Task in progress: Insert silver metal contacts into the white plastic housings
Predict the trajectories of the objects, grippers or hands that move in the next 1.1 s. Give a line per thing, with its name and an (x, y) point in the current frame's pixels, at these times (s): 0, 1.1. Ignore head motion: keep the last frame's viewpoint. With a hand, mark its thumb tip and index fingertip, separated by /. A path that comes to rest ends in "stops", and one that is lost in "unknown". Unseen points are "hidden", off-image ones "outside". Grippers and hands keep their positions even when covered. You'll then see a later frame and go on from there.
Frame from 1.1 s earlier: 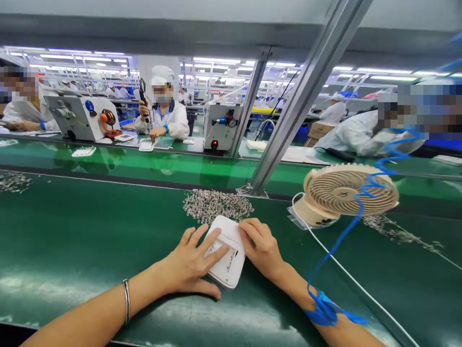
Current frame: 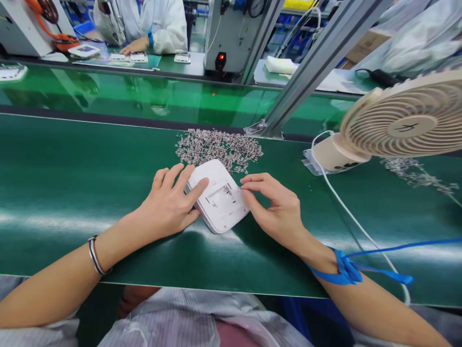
left hand: (197, 203)/(205, 182) (241, 234)/(236, 204)

